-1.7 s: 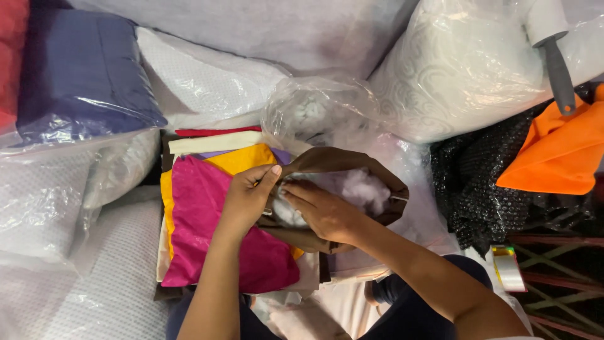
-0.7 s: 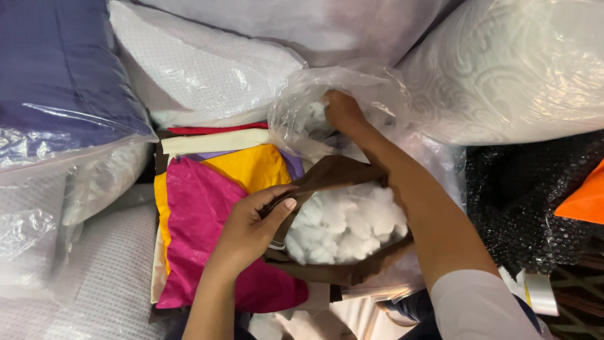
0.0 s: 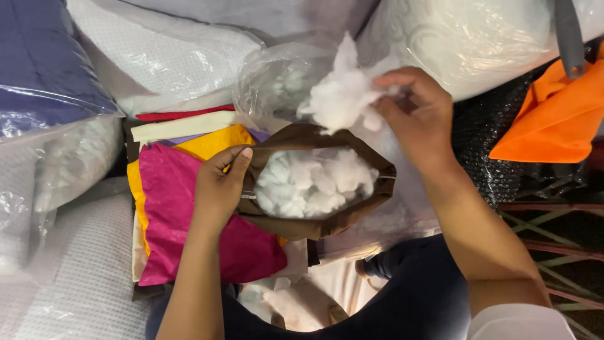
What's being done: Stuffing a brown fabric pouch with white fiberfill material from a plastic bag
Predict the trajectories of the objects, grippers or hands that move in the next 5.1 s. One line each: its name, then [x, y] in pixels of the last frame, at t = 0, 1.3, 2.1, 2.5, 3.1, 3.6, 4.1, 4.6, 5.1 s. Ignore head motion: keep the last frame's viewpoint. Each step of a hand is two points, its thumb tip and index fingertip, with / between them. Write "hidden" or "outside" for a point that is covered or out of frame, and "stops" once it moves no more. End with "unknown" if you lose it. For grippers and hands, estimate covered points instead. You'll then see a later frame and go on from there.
brown fabric pouch: [315, 181] [311, 187] [320, 199] [321, 197] [330, 194] [332, 194] [334, 196] [329, 202] [328, 203]
clump of white fiberfill: [344, 93] [314, 210] hidden hidden hidden hidden hidden hidden hidden
left hand: [248, 151]/[255, 148] [291, 242]/[289, 238] [295, 235]/[279, 232] [289, 227]/[263, 222] [286, 209]/[250, 188] [284, 197]/[267, 191] [265, 203]/[255, 189] [258, 217]/[248, 202] [242, 219]/[234, 204]
right hand: [371, 100]/[373, 83] [315, 218]/[301, 203] [294, 221]/[272, 212] [301, 225]/[301, 209] [322, 210]/[325, 201] [313, 225]/[307, 214] [299, 212]/[294, 188] [282, 215]/[266, 207] [300, 207]/[298, 208]

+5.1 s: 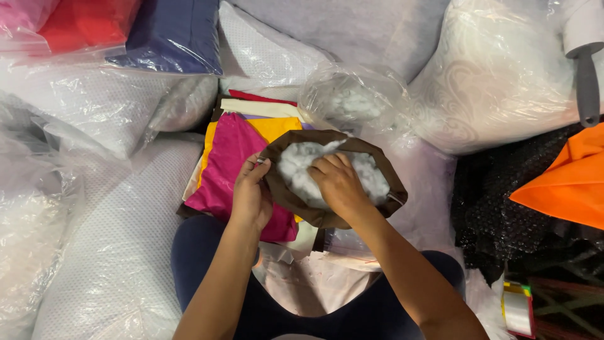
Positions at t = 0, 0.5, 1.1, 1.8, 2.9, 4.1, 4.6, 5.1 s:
brown fabric pouch: [333, 178] [336, 179] [338, 179] [339, 183] [320, 172] [329, 172] [331, 177] [327, 183]
left hand: [267, 161]/[266, 152] [272, 158]/[271, 150] [293, 170]/[288, 161] [279, 151]/[284, 155] [289, 135]/[295, 131] [288, 130]/[290, 127] [290, 126]/[288, 125] [285, 137]/[285, 138]
right hand: [310, 170]/[309, 171] [336, 164]/[327, 156] [304, 185]/[298, 176] [313, 192]/[305, 169] [333, 151]/[335, 139] [302, 171]/[298, 151] [393, 199]/[397, 195] [399, 173]/[394, 180]

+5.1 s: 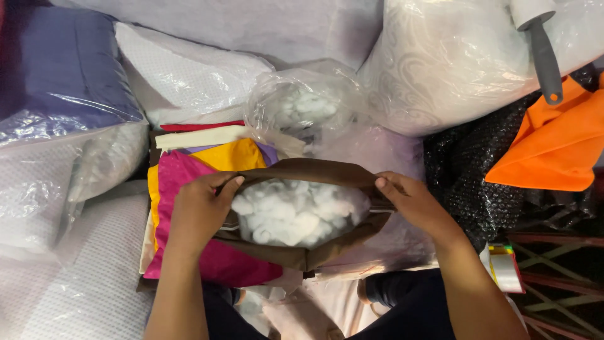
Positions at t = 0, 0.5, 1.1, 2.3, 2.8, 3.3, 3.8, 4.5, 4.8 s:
brown fabric pouch: [304, 213] [302, 213] [293, 196] [297, 205] [292, 206] [291, 199] [305, 193] [313, 198] [308, 200]
clump of white fiberfill: hidden hidden hidden [302, 105] [328, 192] [333, 195] hidden hidden hidden
left hand: [239, 181]/[240, 178] [239, 184]/[239, 176] [236, 178]/[238, 169] [241, 175]/[247, 170] [235, 164]/[238, 162] [336, 227]/[340, 196] [344, 230]/[340, 207] [279, 199]/[273, 195] [258, 191]/[232, 170]
right hand: [378, 178]/[372, 181] [309, 123]/[297, 110] [298, 98]/[305, 104] [299, 101]/[303, 102] [346, 208]/[339, 200] [360, 207]/[367, 198] [384, 201]/[383, 198] [386, 197]/[392, 175] [379, 192]/[385, 176]

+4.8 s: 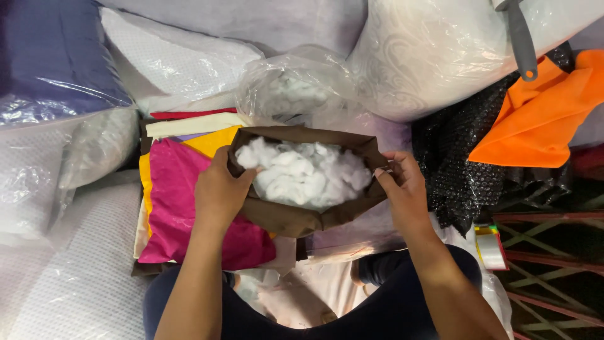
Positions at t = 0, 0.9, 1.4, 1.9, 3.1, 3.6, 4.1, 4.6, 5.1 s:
brown fabric pouch: [307, 179] [298, 189] [298, 186] [293, 186] [295, 183] [294, 183] [299, 181] [294, 175] [292, 177]
left hand: [259, 171]/[232, 151] [251, 168]/[245, 159] [243, 167]/[236, 158] [245, 179]/[244, 167] [208, 165]/[216, 161] [221, 164]/[225, 170] [239, 167]/[236, 153] [244, 172]/[245, 153] [246, 165]/[246, 146]
right hand: [374, 171]/[380, 156] [261, 202]/[248, 194] [297, 201]/[290, 184] [270, 195]/[262, 192] [385, 165]/[381, 151] [357, 167]/[353, 164] [361, 121]/[354, 120] [284, 108]/[279, 93] [298, 97]/[296, 94]

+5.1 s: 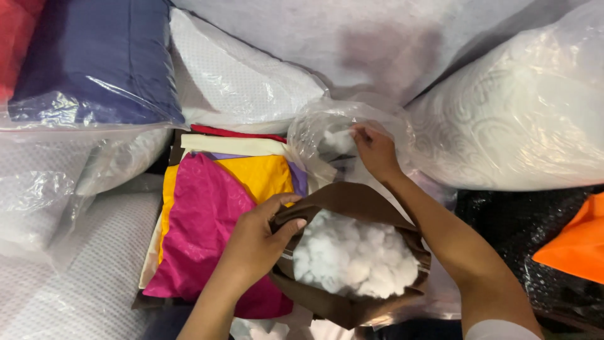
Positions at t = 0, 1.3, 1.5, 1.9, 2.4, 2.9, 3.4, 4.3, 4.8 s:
brown fabric pouch: [350, 254] [358, 262] [357, 263] [355, 265] [362, 268] [362, 269] [358, 268] [366, 257] [364, 249]
clump of white fiberfill: [342, 141] [421, 234] [367, 234] hidden hidden hidden hidden hidden hidden
left hand: [298, 226]/[300, 200] [305, 232]/[334, 193] [308, 231]/[337, 196] [313, 232]/[335, 200] [308, 230]/[330, 199] [308, 232]/[325, 199] [310, 244]/[329, 206] [316, 264]/[310, 187] [291, 232]/[282, 210]
right hand: [353, 134]/[351, 131] [415, 245]/[425, 238] [379, 248]/[382, 219] [352, 223]/[354, 213] [326, 265]/[331, 239] [334, 253]/[334, 229] [320, 253]/[313, 235] [434, 247]/[441, 231] [395, 319]/[401, 273]

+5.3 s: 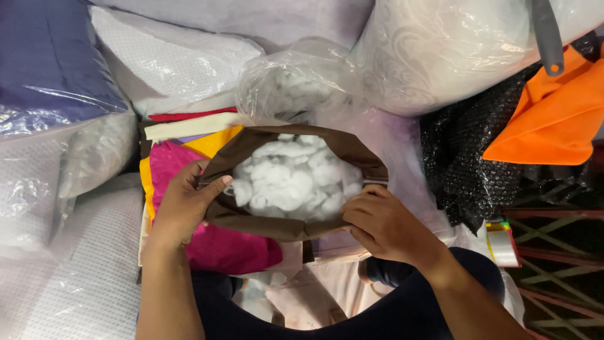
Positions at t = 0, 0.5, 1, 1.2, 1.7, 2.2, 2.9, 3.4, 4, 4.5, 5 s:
brown fabric pouch: [294, 181] [297, 189] [289, 187] [288, 184] [284, 176] [300, 181] [285, 177] [288, 174] [283, 177] [288, 177] [283, 174]
clump of white fiberfill: hidden hidden hidden hidden hidden [308, 74] [324, 136] [278, 189] hidden hidden hidden
left hand: [228, 175]/[223, 168] [237, 196]/[240, 178] [238, 204]/[239, 176] [240, 200]/[240, 180] [242, 197]/[244, 178] [250, 186]/[251, 174] [234, 170]/[233, 161] [236, 161]/[238, 156] [229, 158]/[233, 155] [233, 159]/[237, 155] [218, 154]/[224, 151]
right hand: [345, 226]/[340, 219] [373, 143]/[367, 135] [310, 106]/[303, 93] [309, 97]/[309, 96] [279, 92]/[288, 96] [305, 79]/[301, 71] [360, 137]/[376, 139] [301, 206]/[290, 187] [280, 231]/[284, 229] [268, 245]/[260, 218] [286, 232]/[279, 203]

